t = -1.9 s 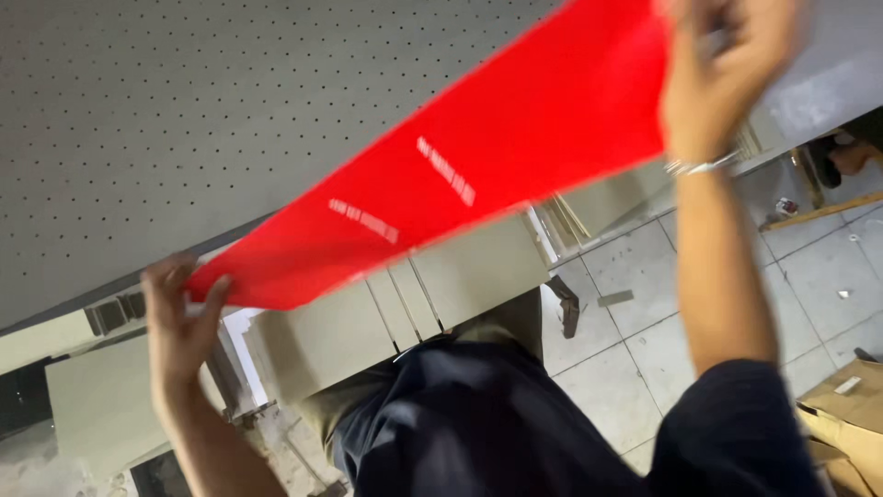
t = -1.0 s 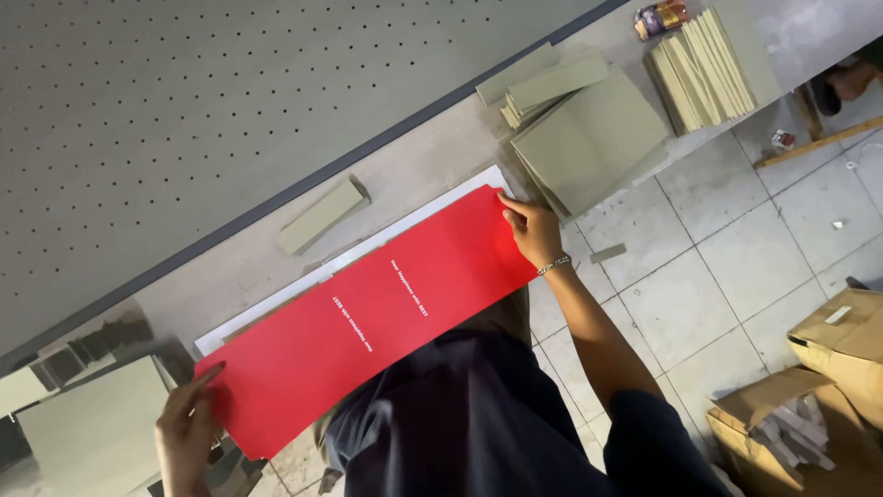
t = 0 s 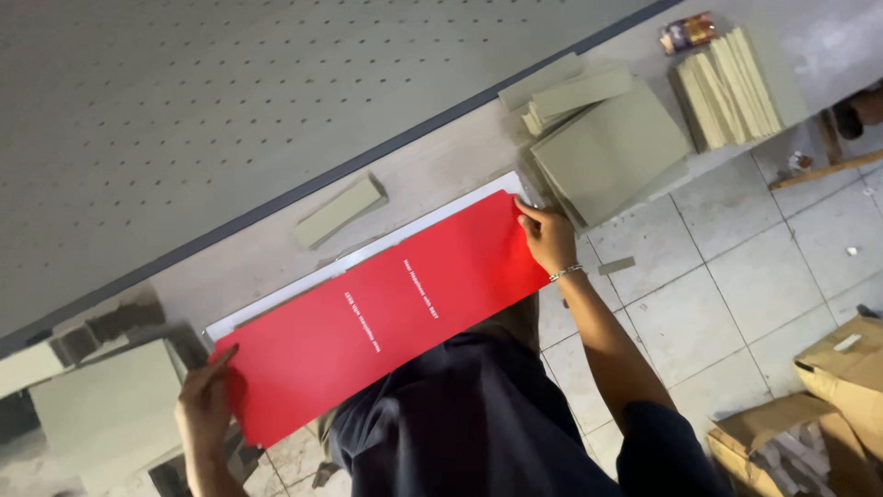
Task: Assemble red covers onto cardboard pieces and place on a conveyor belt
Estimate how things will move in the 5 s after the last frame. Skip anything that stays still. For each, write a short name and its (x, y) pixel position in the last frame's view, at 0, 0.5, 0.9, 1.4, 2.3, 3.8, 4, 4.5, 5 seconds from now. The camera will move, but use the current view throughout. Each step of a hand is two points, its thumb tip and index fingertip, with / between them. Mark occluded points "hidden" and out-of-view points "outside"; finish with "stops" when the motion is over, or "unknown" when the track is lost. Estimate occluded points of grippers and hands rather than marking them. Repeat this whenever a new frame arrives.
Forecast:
red cover sheet with white back: (390, 306) (387, 302) (384, 302) (387, 300) (386, 294) (386, 294) (386, 294) (373, 287) (299, 181)
left hand: (215, 383)/(229, 352) (232, 374)/(230, 342) (232, 370)/(231, 336) (237, 367)/(233, 334) (298, 316)/(250, 305) (378, 340)/(363, 323) (383, 345)/(403, 323) (313, 350)/(319, 337) (122, 265)/(108, 259)
right hand: (522, 216)/(514, 200) (522, 209)/(520, 195) (522, 208)/(519, 193) (525, 206)/(523, 191) (470, 235)/(488, 203) (430, 294)/(426, 238) (429, 314)/(395, 310) (471, 258)/(444, 253) (468, 68)/(486, 52)

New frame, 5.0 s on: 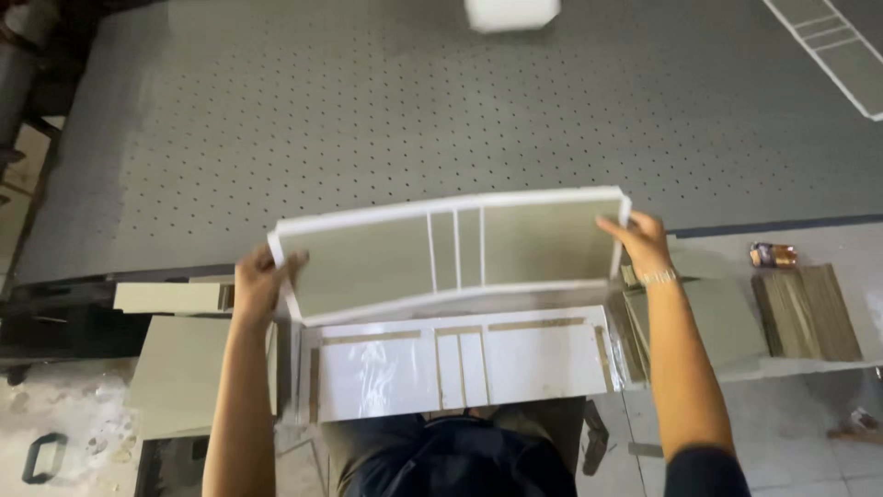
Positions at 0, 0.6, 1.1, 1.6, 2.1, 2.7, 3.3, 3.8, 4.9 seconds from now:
red cover sheet with white back: (457, 248) (562, 185) stops
large grey cardboard panel: (362, 265) (512, 205) stops
large grey cardboard panel: (549, 242) (632, 175) (632, 175) (632, 175) (632, 175) (632, 175) hidden hidden hidden
narrow grey cardboard strip: (443, 250) (561, 186) (561, 186) (561, 186) (561, 186) (561, 186) hidden hidden hidden
narrow grey cardboard strip: (469, 247) (580, 183) (580, 183) (580, 183) (580, 183) (580, 183) hidden hidden hidden
large grey cardboard panel: (717, 320) (717, 320) (717, 320) (684, 331) (545, 376) (548, 365) (541, 355) stops
large grey cardboard panel: (186, 373) (186, 373) (186, 373) (186, 373) (186, 373) (186, 373) (208, 369) (336, 384) (372, 375)
left hand: (303, 255)/(289, 246) (371, 348)/(369, 330) (394, 396)/(374, 365) (394, 399)/(376, 365) (374, 398)/(363, 370) (265, 405)/(245, 375) (245, 430)/(249, 378) (376, 419)/(393, 391) (413, 415)/(430, 396)
right hand: (598, 221)/(613, 215) (538, 316)/(538, 305) (634, 370)/(681, 333) (682, 379)/(655, 356) (532, 416)/(517, 403) (542, 401)/(520, 387) (527, 415)/(518, 387) (523, 415)/(516, 386) (510, 392)/(517, 387)

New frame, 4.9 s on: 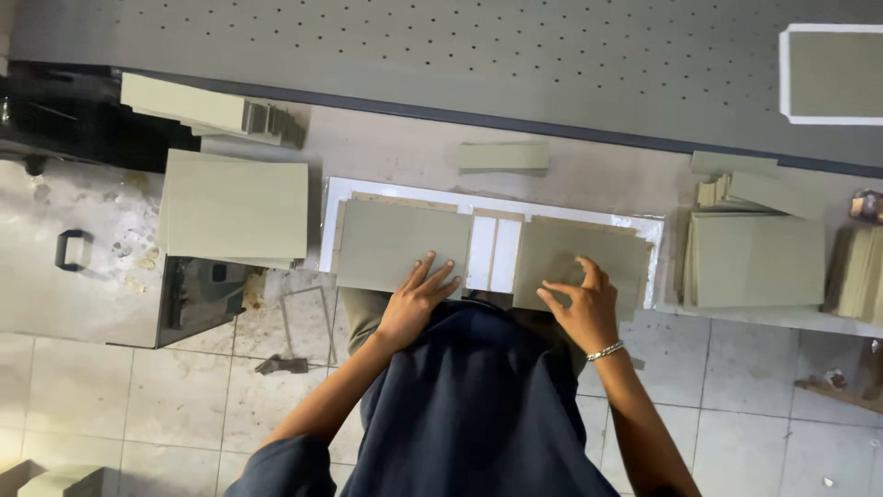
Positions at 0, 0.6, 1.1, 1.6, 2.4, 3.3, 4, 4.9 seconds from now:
narrow grey cardboard strip: hidden hidden (501, 142) (482, 257) (479, 252) (477, 253) (481, 259) (481, 259)
narrow grey cardboard strip: (502, 156) (498, 153) (554, 179) (509, 255) (505, 256) stops
left hand: (438, 296)/(458, 281) (483, 184)/(480, 128) (471, 183)/(477, 148) (495, 291)/(492, 259) (485, 270)/(492, 237) (482, 250)/(490, 218) (424, 242)/(404, 204) (394, 266)/(384, 238)
right hand: (540, 295)/(548, 291) (518, 169)/(517, 144) (555, 226)/(573, 198) (497, 283)/(515, 257) (507, 257)/(514, 219) (503, 251)/(513, 215) (558, 259)/(618, 231) (521, 58)/(513, 10)

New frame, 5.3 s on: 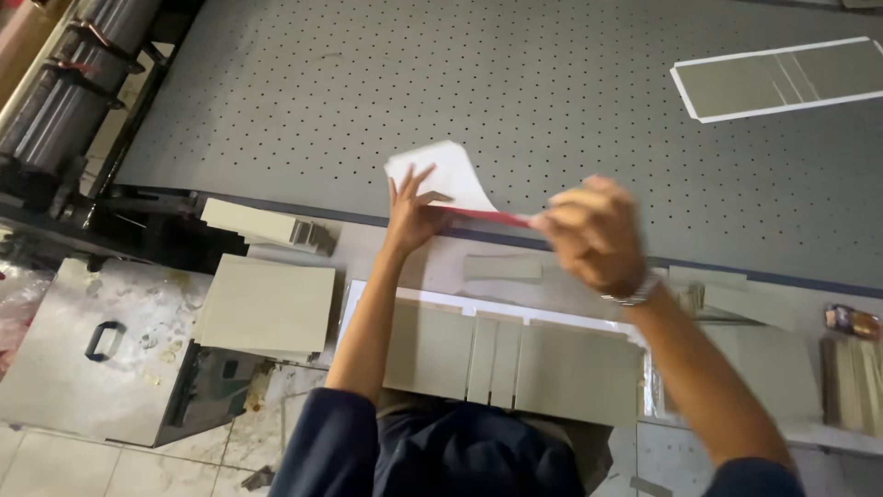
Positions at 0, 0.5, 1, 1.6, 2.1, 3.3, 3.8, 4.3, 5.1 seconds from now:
red cover sheet with white back: (462, 191) (627, 258) (518, 376) (512, 367) (502, 366) (494, 363) (494, 363) (494, 363) (504, 345)
left hand: (451, 223)/(449, 201) (390, 257)/(373, 236) (357, 356)/(369, 347) (349, 326)/(365, 317) (347, 328)/(360, 315) (393, 320)/(373, 295) (466, 352)/(459, 331) (425, 332)/(407, 300) (431, 361)/(448, 354)
right hand: (549, 219)/(544, 218) (867, 198)/outside (647, 366)/(645, 355) (645, 370)/(643, 358) (639, 367)/(640, 357) (539, 343)/(549, 329) (581, 350)/(612, 324) (488, 352)/(503, 326) (574, 383)/(553, 358)

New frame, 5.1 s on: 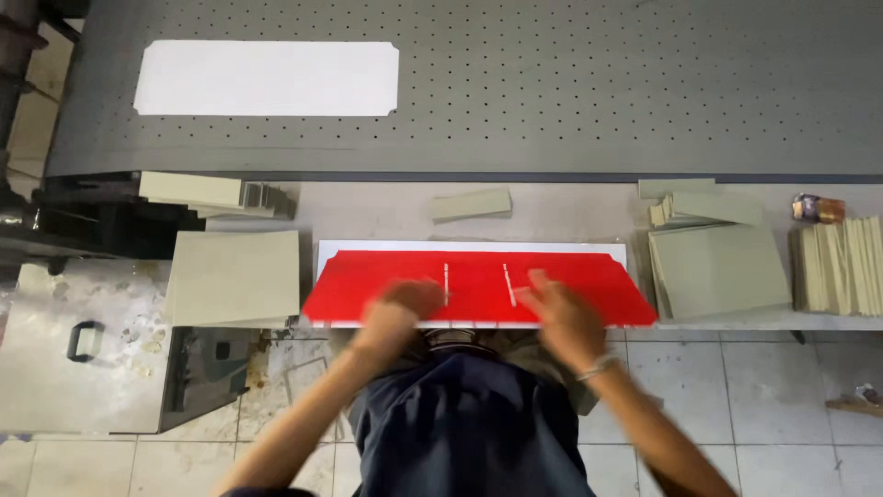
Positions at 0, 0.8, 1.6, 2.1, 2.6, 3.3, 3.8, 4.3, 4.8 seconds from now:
red cover sheet with white back: (477, 286) (765, 87) (765, 87) (765, 87) (765, 87) (765, 87) hidden hidden hidden
large grey cardboard panel: (720, 271) (720, 271) (722, 279) (656, 303) (560, 304) (556, 297) (548, 300) (544, 301) (552, 294)
large grey cardboard panel: (235, 276) (235, 276) (235, 276) (235, 276) (235, 276) (229, 289) (334, 287) (383, 301) (383, 295)
left hand: (409, 313)/(424, 304) (533, 114)/(486, 78) (377, 298)/(366, 300) (373, 297)/(367, 287) (351, 303)/(350, 294) (260, 336)/(252, 285) (351, 327)/(364, 300) (395, 341)/(414, 320) (433, 294)/(421, 285)
right hand: (553, 313)/(529, 291) (842, 108)/(864, 107) (732, 341)/(709, 282) (631, 320)/(616, 310) (540, 334)/(522, 326) (534, 343)/(519, 322) (528, 348)/(517, 323) (518, 346)/(512, 321) (521, 318)/(524, 309)

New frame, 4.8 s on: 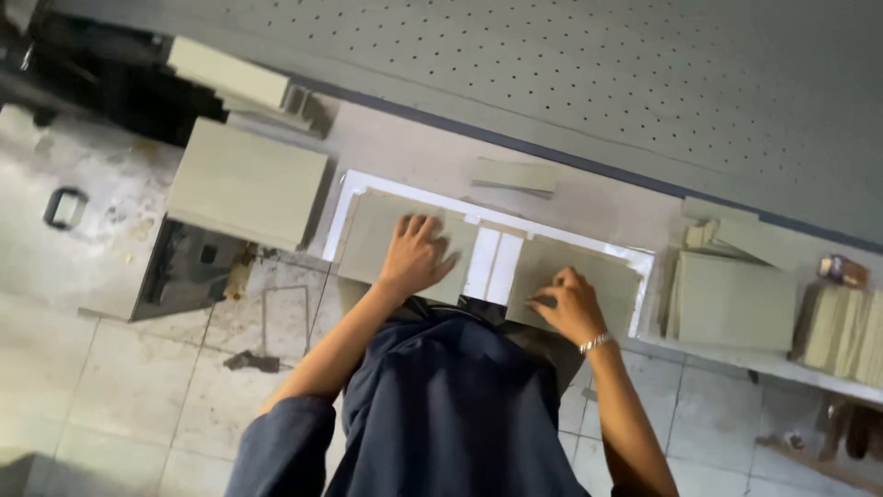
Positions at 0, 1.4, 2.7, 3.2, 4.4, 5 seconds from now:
narrow grey cardboard strip: (513, 175) (518, 268) (509, 272) stops
left hand: (455, 259)/(445, 246) (477, 285)/(484, 252) (483, 285)/(494, 249) (475, 268)/(484, 230) (383, 260)/(376, 247) (292, 350)/(288, 351)
right hand: (533, 304)/(538, 297) (508, 289)/(526, 268) (510, 276)/(516, 242) (503, 276)/(524, 236) (568, 272)/(590, 247) (475, 111)/(477, 77)

